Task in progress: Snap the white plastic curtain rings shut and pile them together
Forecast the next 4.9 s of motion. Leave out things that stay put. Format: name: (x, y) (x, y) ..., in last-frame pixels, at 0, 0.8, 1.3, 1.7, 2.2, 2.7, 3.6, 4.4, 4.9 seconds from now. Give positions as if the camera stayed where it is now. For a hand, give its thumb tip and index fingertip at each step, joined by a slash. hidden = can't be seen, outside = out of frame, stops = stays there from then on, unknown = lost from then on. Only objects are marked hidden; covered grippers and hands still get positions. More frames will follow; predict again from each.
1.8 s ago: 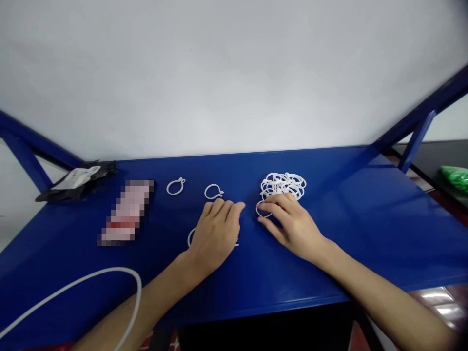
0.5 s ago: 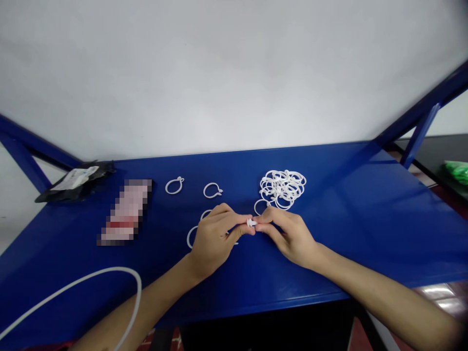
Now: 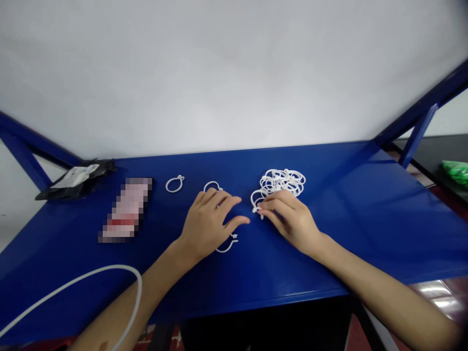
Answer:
white plastic curtain ring: (212, 187) (219, 190) (252, 220) (252, 225) (257, 193) (250, 188) stops
white plastic curtain ring: (208, 214) (208, 214) (208, 214) (208, 214) (215, 214) (221, 215) (250, 219) (261, 191) hidden
white plastic curtain ring: (226, 242) (226, 242) (226, 242) (226, 242) (226, 242) (226, 242) (226, 242) (227, 240) (248, 222)
left hand: (247, 215)/(241, 202) (219, 195)/(219, 198) (248, 220)/(250, 224) (246, 222)/(252, 231) (223, 205)/(236, 197) (222, 206)/(221, 208) (248, 216)/(249, 218) (226, 230)/(231, 228) (239, 213)/(239, 218)
right hand: (264, 212)/(260, 210) (264, 213)/(259, 208) (259, 223)/(256, 221) (256, 229)/(258, 234) (263, 202)/(257, 201) (267, 198)/(262, 193) (257, 221)/(257, 223) (264, 196)/(259, 191) (253, 225)/(253, 221)

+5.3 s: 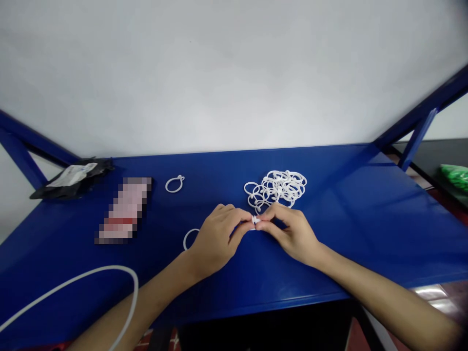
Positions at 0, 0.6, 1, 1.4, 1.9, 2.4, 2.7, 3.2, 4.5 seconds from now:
white plastic curtain ring: (254, 222) (263, 203) hidden hidden hidden hidden hidden hidden hidden
white plastic curtain ring: (191, 238) (196, 241) (198, 243) (252, 221) (252, 229) (269, 189) hidden hidden hidden
white plastic curtain ring: (174, 184) (174, 184) (174, 184) (174, 184) (174, 184) (174, 184) (190, 185) (214, 186) (253, 219)
left hand: (250, 220)/(251, 223) (230, 215)/(241, 211) (204, 229)/(204, 234) (240, 211)/(238, 217) (248, 224)/(248, 233) (211, 186)/(208, 176) (189, 188)/(185, 184) (212, 195)/(217, 190) (246, 218)/(247, 217)
right hand: (257, 224)/(259, 225) (265, 213)/(265, 213) (273, 207)/(263, 205) (258, 224)/(253, 217) (258, 233)/(258, 237) (271, 198)/(267, 197) (269, 189)/(264, 187) (265, 198)/(260, 191) (258, 218)/(257, 219)

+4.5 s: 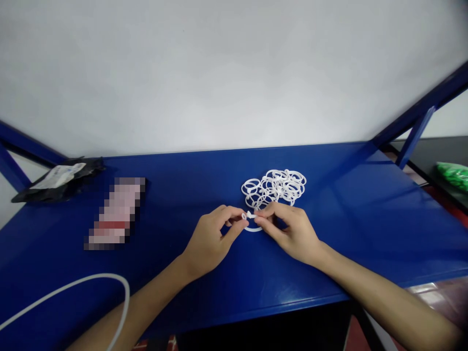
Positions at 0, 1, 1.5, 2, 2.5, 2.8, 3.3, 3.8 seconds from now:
white plastic curtain ring: (252, 222) (268, 182) hidden hidden hidden hidden hidden hidden
left hand: (245, 220)/(246, 218) (231, 206)/(230, 196) stops
right hand: (258, 220)/(257, 221) (270, 188)/(264, 186) (262, 215)/(255, 210) (248, 245)/(244, 238) (248, 245)/(244, 239) (248, 246)/(244, 239) (258, 230)/(254, 182) (256, 217)/(253, 180)

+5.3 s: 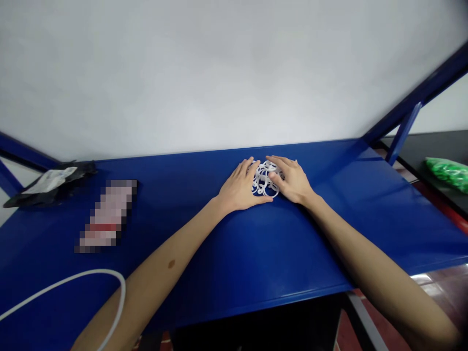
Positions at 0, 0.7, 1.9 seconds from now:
left hand: (271, 199)/(259, 162) (282, 194)/(274, 161) (222, 195)/(220, 182)
right hand: (267, 172)/(266, 158) (271, 165)/(269, 166) (263, 190)/(267, 178)

